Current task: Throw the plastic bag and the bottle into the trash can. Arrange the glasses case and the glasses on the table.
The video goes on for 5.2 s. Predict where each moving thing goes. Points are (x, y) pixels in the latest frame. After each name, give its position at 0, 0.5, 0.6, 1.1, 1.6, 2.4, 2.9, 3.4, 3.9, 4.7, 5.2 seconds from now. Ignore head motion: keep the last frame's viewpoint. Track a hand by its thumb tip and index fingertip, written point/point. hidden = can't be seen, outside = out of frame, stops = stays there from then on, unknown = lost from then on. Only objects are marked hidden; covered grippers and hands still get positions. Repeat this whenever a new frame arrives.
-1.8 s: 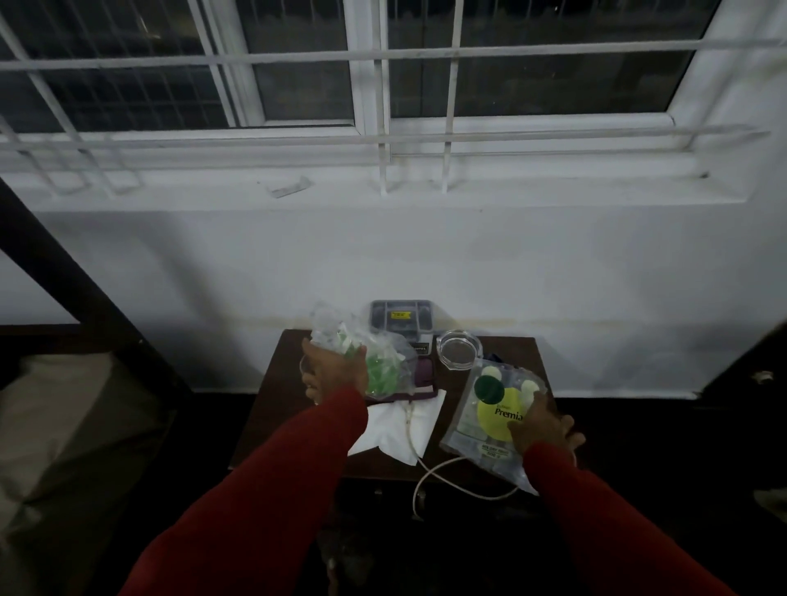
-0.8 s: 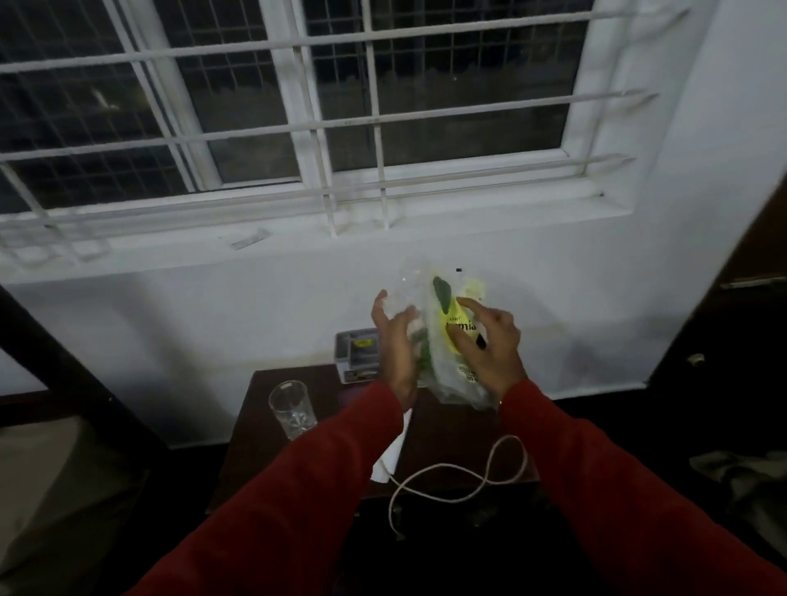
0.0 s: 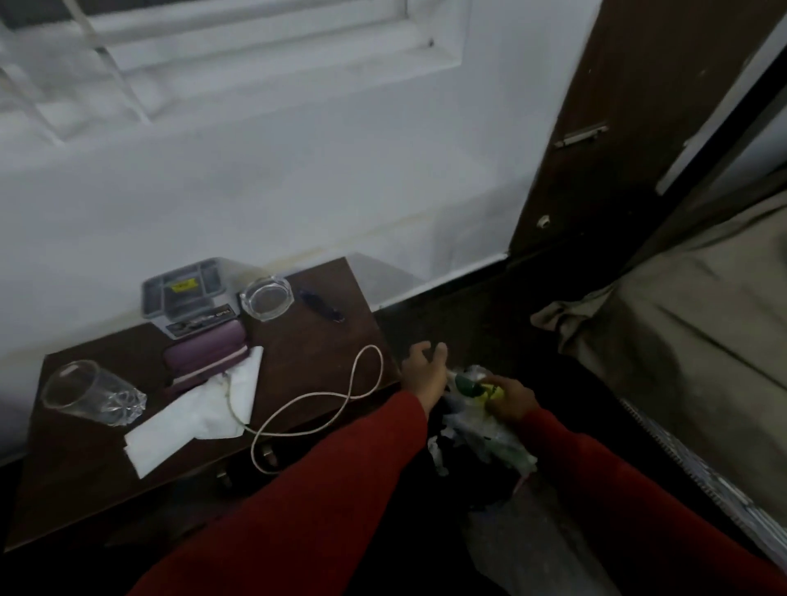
clear plastic bag with green print: (473, 433) (462, 464) (462, 468) (473, 470) (473, 470) hidden hidden hidden hidden hidden hidden
plastic packet with yellow label: (480, 403) (449, 435) (448, 438) (451, 444) (451, 444) hidden hidden hidden hidden hidden hidden
purple glasses case: (207, 353) (207, 353) (207, 353) (207, 353) (207, 353) (188, 357) (193, 348) (195, 358) (187, 362) (168, 349) (162, 360)
dark blue glasses: (322, 306) (322, 306) (322, 306) (322, 306) (322, 306) (322, 306) (322, 306) (319, 302) (316, 298) (189, 340) hidden
left hand: (441, 343)/(431, 345) (440, 344)/(447, 359) (439, 342)/(447, 359) (433, 327)/(446, 336) (288, 323)/(310, 323) (140, 372)/(165, 367) (146, 370)/(161, 371) (141, 358)/(173, 350) (149, 368)/(159, 355) (159, 361)/(164, 342) (179, 363)/(152, 343)
right hand: (491, 408)/(478, 388) (453, 435)/(457, 427) (450, 439)/(459, 423) (452, 412)/(461, 413) (365, 336)/(373, 341) (223, 348)/(219, 334) (239, 338)/(231, 339) (258, 325)/(239, 308) (325, 312)/(332, 302) (194, 354)/(200, 341) (180, 345)/(175, 351)

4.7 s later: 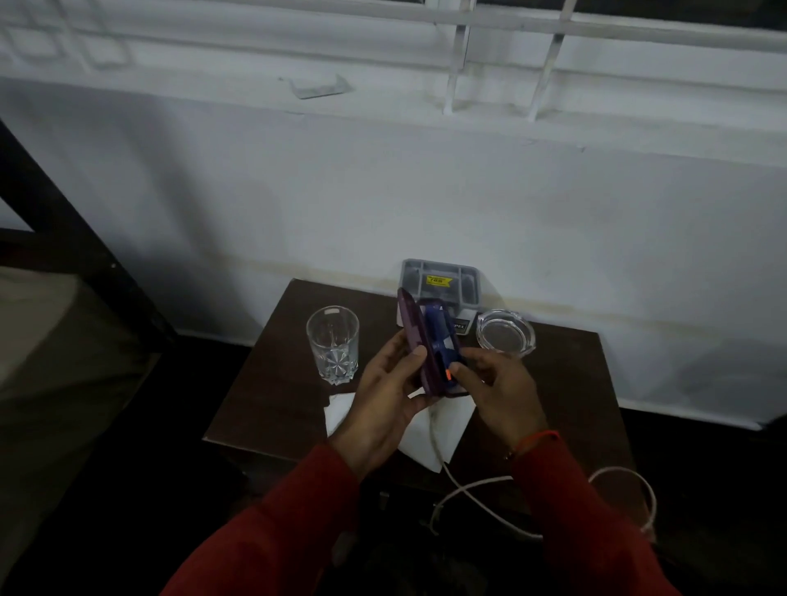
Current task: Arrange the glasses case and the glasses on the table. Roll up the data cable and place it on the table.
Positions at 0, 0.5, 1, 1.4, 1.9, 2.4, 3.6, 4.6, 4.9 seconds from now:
purple glasses case: (428, 345) (427, 356) (423, 367) (423, 358) (443, 337) (429, 348) stops
white data cable: (482, 495) (482, 495) (482, 495) (482, 495) (482, 495) (482, 495) (488, 519) hidden hidden
left hand: (423, 355)/(427, 336) (447, 373)/(419, 331) (455, 397)/(431, 354) (421, 360)/(427, 355) (389, 347)/(408, 364) (391, 346)/(421, 364) (464, 394)/(477, 402) outside unknown
right hand: (449, 365)/(451, 352) (454, 353)/(439, 353) (435, 365)/(431, 359) (451, 367)/(444, 358) (467, 337)/(489, 336) (480, 340)/(484, 338) (492, 487)/(500, 485) outside outside

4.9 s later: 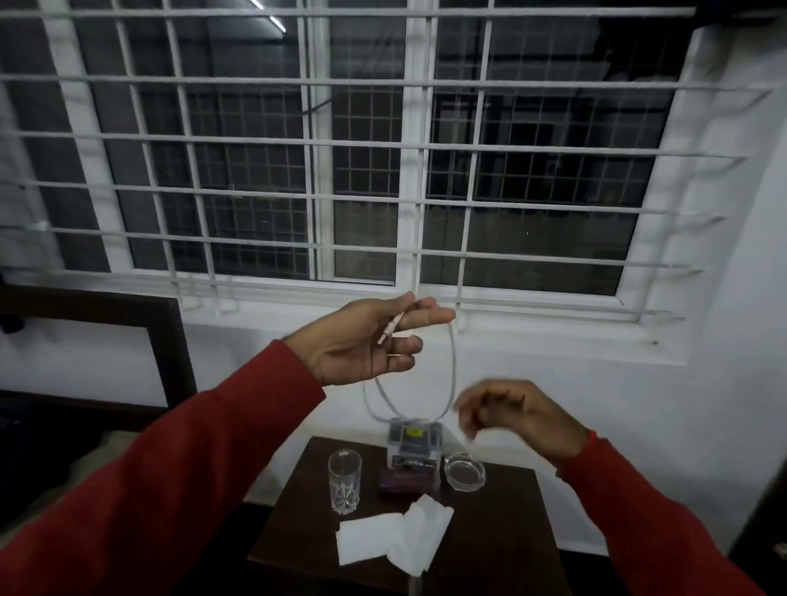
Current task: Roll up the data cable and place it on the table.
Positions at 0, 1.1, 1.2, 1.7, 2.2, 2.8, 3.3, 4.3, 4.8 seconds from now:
white data cable: (440, 399) (450, 338) (448, 332) (419, 381) (497, 362) (464, 378) (456, 324) (447, 322) (467, 362)
left hand: (417, 297)/(435, 307) (355, 204)/(377, 204) (382, 223)/(397, 218) (391, 265)/(396, 271) (440, 352)/(441, 413) (381, 307)/(367, 327) (452, 269)/(482, 272) (454, 313)/(463, 317) (471, 328)/(474, 352)
right hand: (474, 414)/(453, 406) (445, 371)/(442, 376) (428, 367)/(424, 372) (413, 422)/(411, 434) (554, 294)/(555, 338) (552, 383)/(567, 424) (445, 351)/(430, 364) (425, 409)/(409, 406) (480, 364)/(473, 389)

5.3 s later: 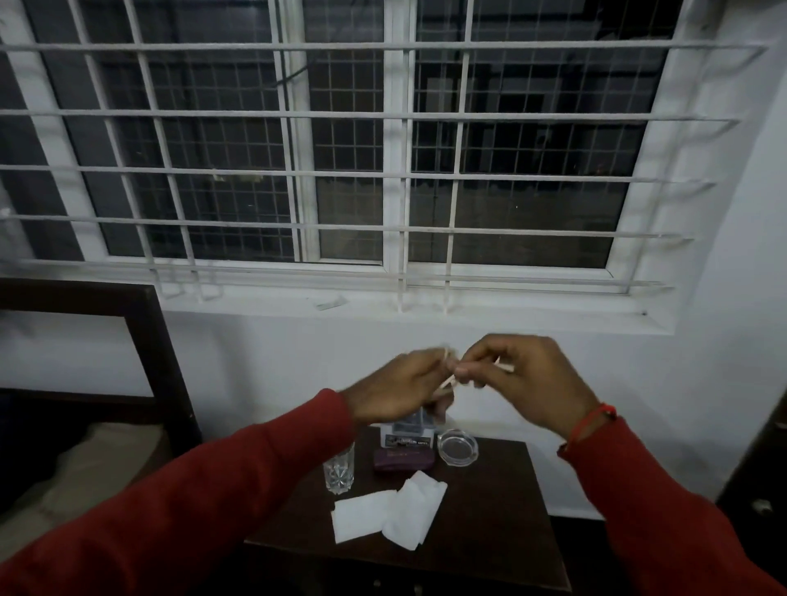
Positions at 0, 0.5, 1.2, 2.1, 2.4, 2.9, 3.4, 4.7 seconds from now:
white data cable: (449, 372) (451, 411) (463, 384) (464, 392) (470, 396) (467, 407) (459, 419) (437, 439)
left hand: (456, 355)/(454, 383) (487, 373)/(493, 396) (468, 377)/(453, 351) (453, 394)/(439, 384) (451, 397)/(447, 390) (442, 407)/(444, 391) (435, 406)/(441, 392) (426, 404)/(438, 436)
right hand: (456, 370)/(460, 370) (481, 361)/(481, 368) (479, 344)/(479, 350) (485, 356)/(489, 367) (487, 362)/(495, 373) (488, 372)/(493, 383) (484, 381)/(488, 393) (463, 400)/(463, 411)

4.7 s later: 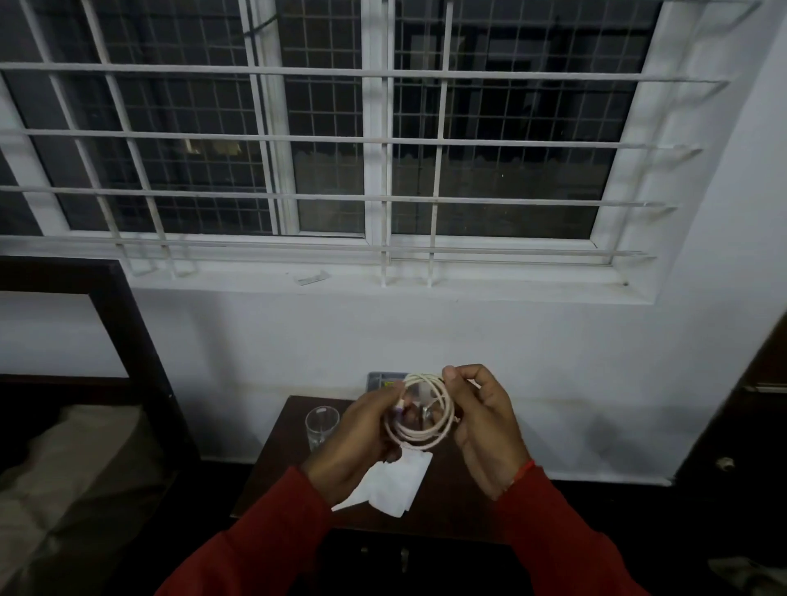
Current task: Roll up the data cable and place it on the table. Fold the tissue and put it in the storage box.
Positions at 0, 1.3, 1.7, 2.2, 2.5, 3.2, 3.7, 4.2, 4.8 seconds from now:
white data cable: (421, 410) (434, 410) (424, 422) (422, 448) (402, 423) (341, 380) (335, 406) stops
white tissue: (400, 482) (400, 482) (400, 482) (400, 482) (400, 482) (400, 482) (400, 482) (396, 478) (406, 452)
left hand: (409, 377)/(422, 408) (410, 379)/(429, 398) (402, 405)/(409, 408) (403, 424)/(407, 411) (388, 405)/(393, 403) (333, 371)/(331, 373) (329, 407)/(325, 407) (342, 387)/(347, 382) (365, 477)/(363, 457)
right hand: (446, 371)/(447, 382) (437, 405)/(428, 388) (434, 405)/(426, 385) (427, 419)/(411, 417) (420, 403)/(410, 391) (413, 425)/(405, 417) (411, 426)/(404, 420) (401, 467)/(421, 435) (415, 447)/(417, 429)

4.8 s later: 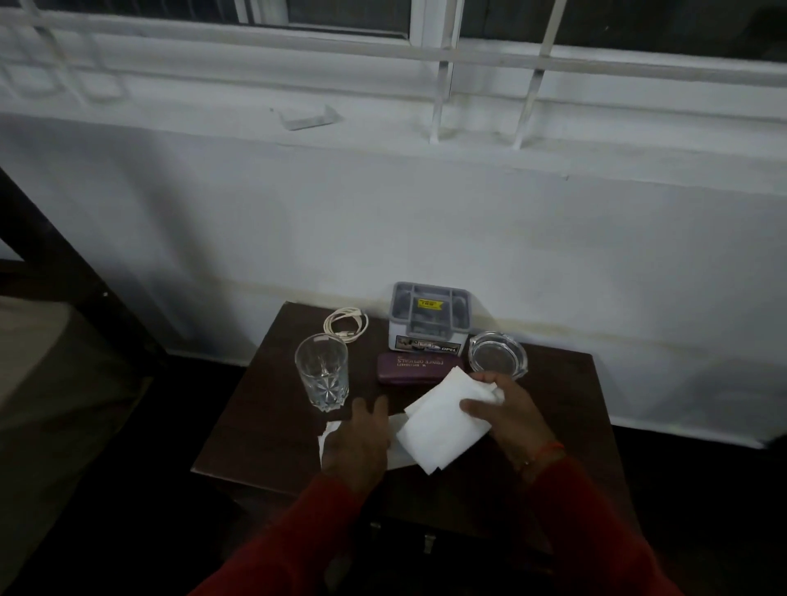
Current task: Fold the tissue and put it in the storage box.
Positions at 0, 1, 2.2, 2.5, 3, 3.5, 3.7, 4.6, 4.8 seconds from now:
white tissue: (369, 444) (442, 423) (486, 287) (486, 284) (443, 300) stops
white tissue: (448, 419) (448, 411) (423, 402) (423, 399) (422, 399) (435, 395) (435, 380) (429, 393) (428, 398)
left hand: (381, 434)/(380, 404) (428, 391)/(443, 388) (418, 392)/(414, 383) (416, 388)/(412, 379) (402, 366)/(413, 373) (410, 364)/(429, 371) (416, 372)/(428, 366) (407, 370)/(434, 369) (373, 340)/(434, 364)
right hand: (461, 409)/(466, 383) (445, 394)/(452, 366) (507, 282)/(518, 269) (506, 280)/(517, 256) (453, 317)/(457, 317) (466, 345)/(473, 344) (477, 333)/(480, 331) (468, 367)/(467, 360) (468, 371)/(472, 374)

